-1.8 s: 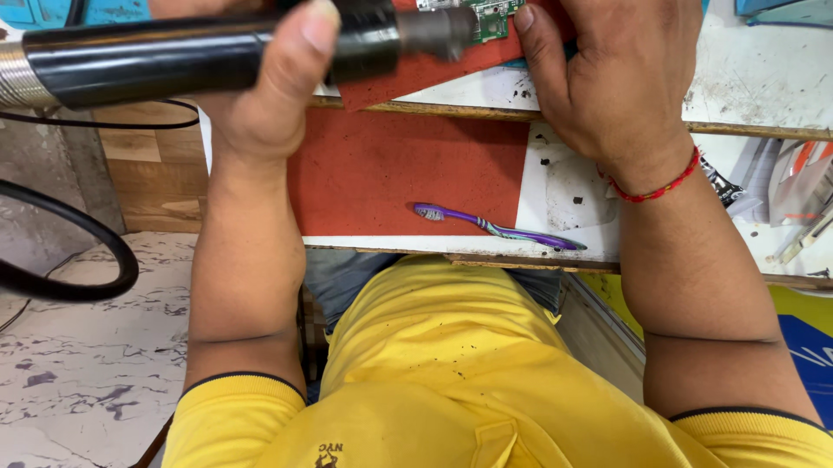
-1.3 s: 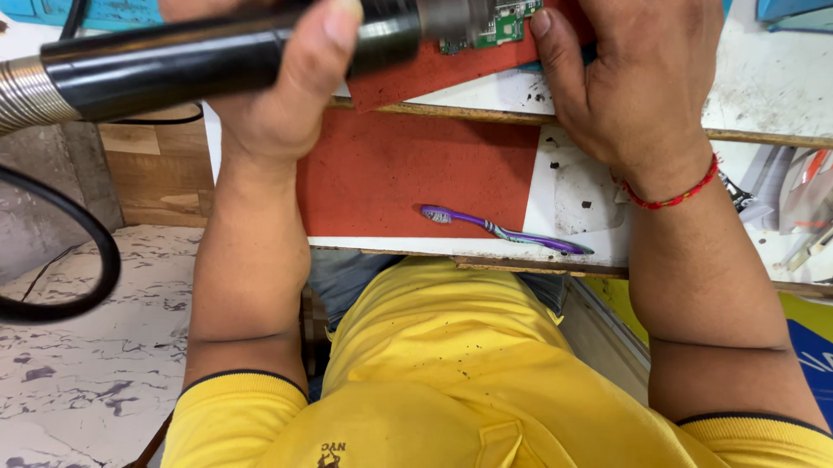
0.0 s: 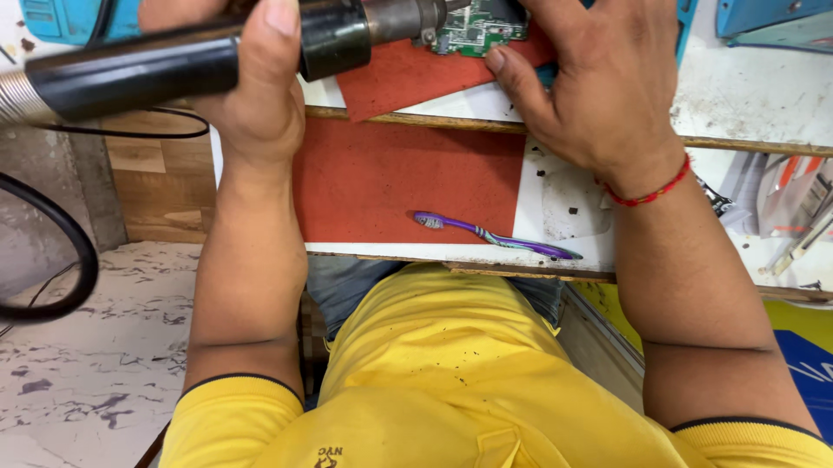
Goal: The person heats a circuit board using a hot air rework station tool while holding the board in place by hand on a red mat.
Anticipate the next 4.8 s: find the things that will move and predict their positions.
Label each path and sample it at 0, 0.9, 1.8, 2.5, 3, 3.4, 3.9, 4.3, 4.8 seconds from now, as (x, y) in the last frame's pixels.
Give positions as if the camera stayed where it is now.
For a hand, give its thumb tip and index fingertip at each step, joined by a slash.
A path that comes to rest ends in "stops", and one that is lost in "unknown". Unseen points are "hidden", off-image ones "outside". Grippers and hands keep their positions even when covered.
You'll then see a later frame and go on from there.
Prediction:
black hot air rework gun: (221, 58) (218, 47) (233, 46) (230, 45) (234, 40) (235, 50) stops
left hand: (278, 16)/outside (293, 28)/outside (304, 27)/outside (300, 26)/outside (313, 30)/(263, 10) (303, 33)/(255, 5) (320, 32)/(275, 12) (296, 11)/outside (299, 9)/outside

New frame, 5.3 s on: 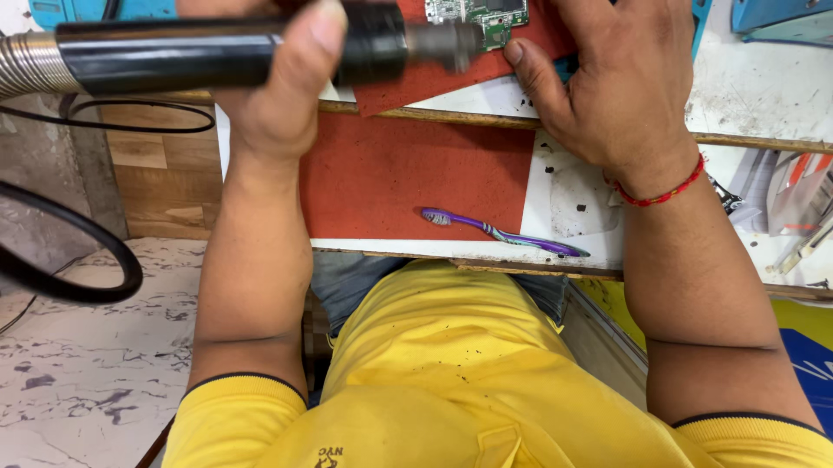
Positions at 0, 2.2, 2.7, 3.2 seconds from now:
green circuit board: (479, 20) (497, 20) stops
right hand: (537, 62)/(549, 1) (545, 63)/(566, 9) unknown

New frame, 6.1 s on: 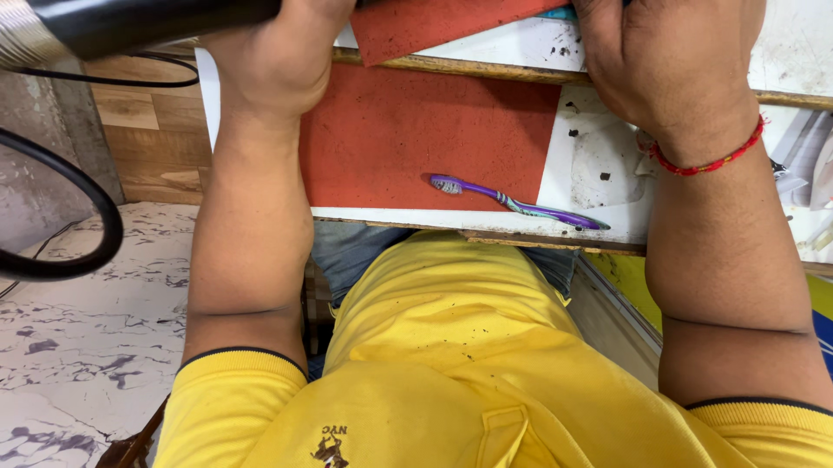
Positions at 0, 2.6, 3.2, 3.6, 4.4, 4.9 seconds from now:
black hot air rework gun: (215, 7) outside outside outside outside outside

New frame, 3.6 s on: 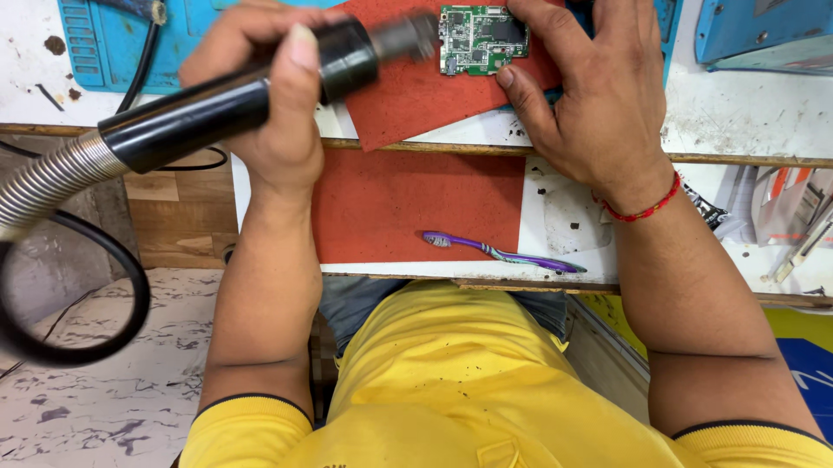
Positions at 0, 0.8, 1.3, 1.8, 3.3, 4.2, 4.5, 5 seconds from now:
black hot air rework gun: (254, 96) (262, 99) (270, 113) (267, 116) (252, 102) (283, 116) (271, 97) (272, 98)
green circuit board: (483, 39) (482, 43) (481, 48) (478, 43) (475, 46) (461, 55) stops
left hand: (319, 55)/(321, 39) (313, 48)/(317, 38) (312, 55)/(320, 51) (313, 61)/(324, 48) (302, 50)/(298, 48) (336, 69)/(338, 49) (334, 64)/(330, 54) (341, 60)/(317, 36)
right hand: (517, 81)/(526, 15) (510, 81)/(523, 18) (513, 81)/(518, 22) (516, 80)/(519, 19) (517, 82)/(528, 28) (518, 78)/(506, 30) (519, 81)/(504, 34) (523, 78)/(515, 36)

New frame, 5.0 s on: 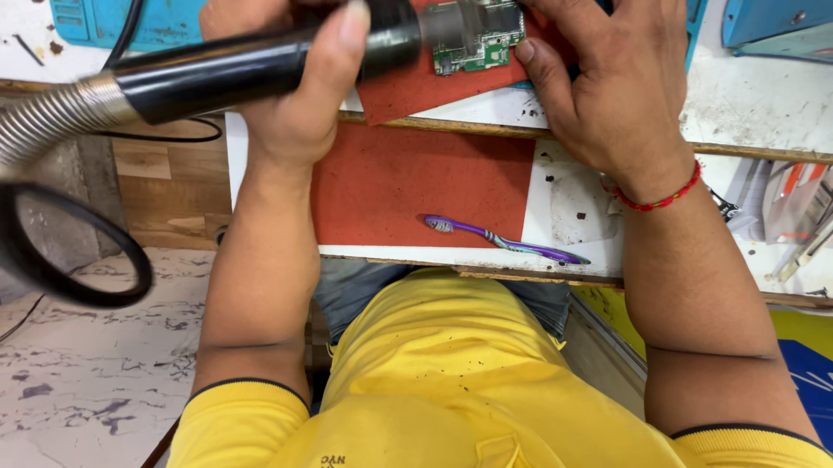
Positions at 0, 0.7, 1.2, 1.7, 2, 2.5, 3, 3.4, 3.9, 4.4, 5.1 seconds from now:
black hot air rework gun: (280, 61) (275, 78) (264, 62) (262, 67) (278, 83) (257, 68) (243, 56) (251, 58) (269, 65) (282, 78) (283, 74)
green circuit board: (478, 35) (492, 23) (504, 19) (502, 15) (501, 15) (503, 19) (502, 14) stops
left hand: (355, 23)/outside (337, 23)/(340, 18) (338, 14)/(329, 4) (329, 16)/(324, 10) (340, 28)/(333, 20) (319, 9)/(322, 10) (314, 20)/outside (323, 8)/(321, 3) (341, 15)/(339, 2) (348, 21)/(350, 3) (339, 12)/outside
right hand: (541, 56)/(536, 9) (555, 45)/outside (537, 59)/(551, 1) (534, 59)/(552, 2) (532, 58)/(553, 5) (528, 57)/(552, 8) (536, 50)/outside (534, 54)/outside (534, 53)/outside (532, 52)/outside (525, 54)/outside

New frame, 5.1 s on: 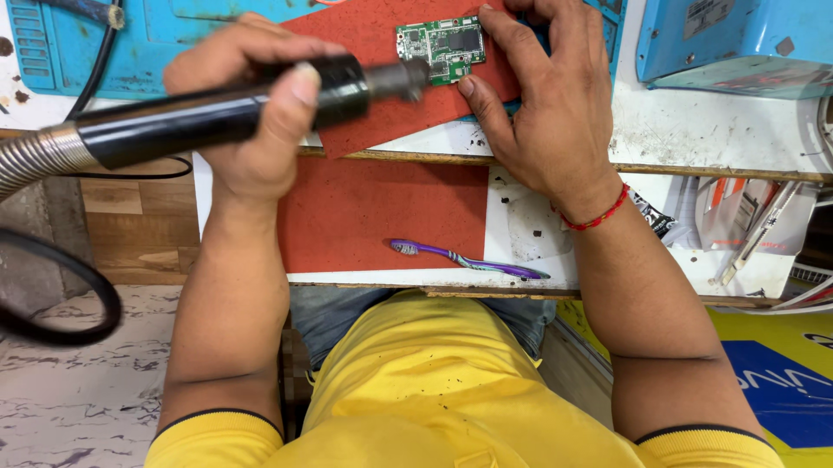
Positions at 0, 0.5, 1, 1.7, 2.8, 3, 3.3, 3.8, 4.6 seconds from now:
black hot air rework gun: (241, 112) (240, 111) (239, 109) (232, 102) (241, 119) (241, 119) (235, 100) (224, 98) (239, 119)
left hand: (290, 57)/(289, 39) (296, 60)/(294, 36) (292, 63)/(296, 43) (291, 59)/(292, 41) (301, 73)/(300, 53) (297, 72)/(297, 50) (296, 59)/(296, 44) (287, 55)/(291, 42) (297, 67)/(299, 51)

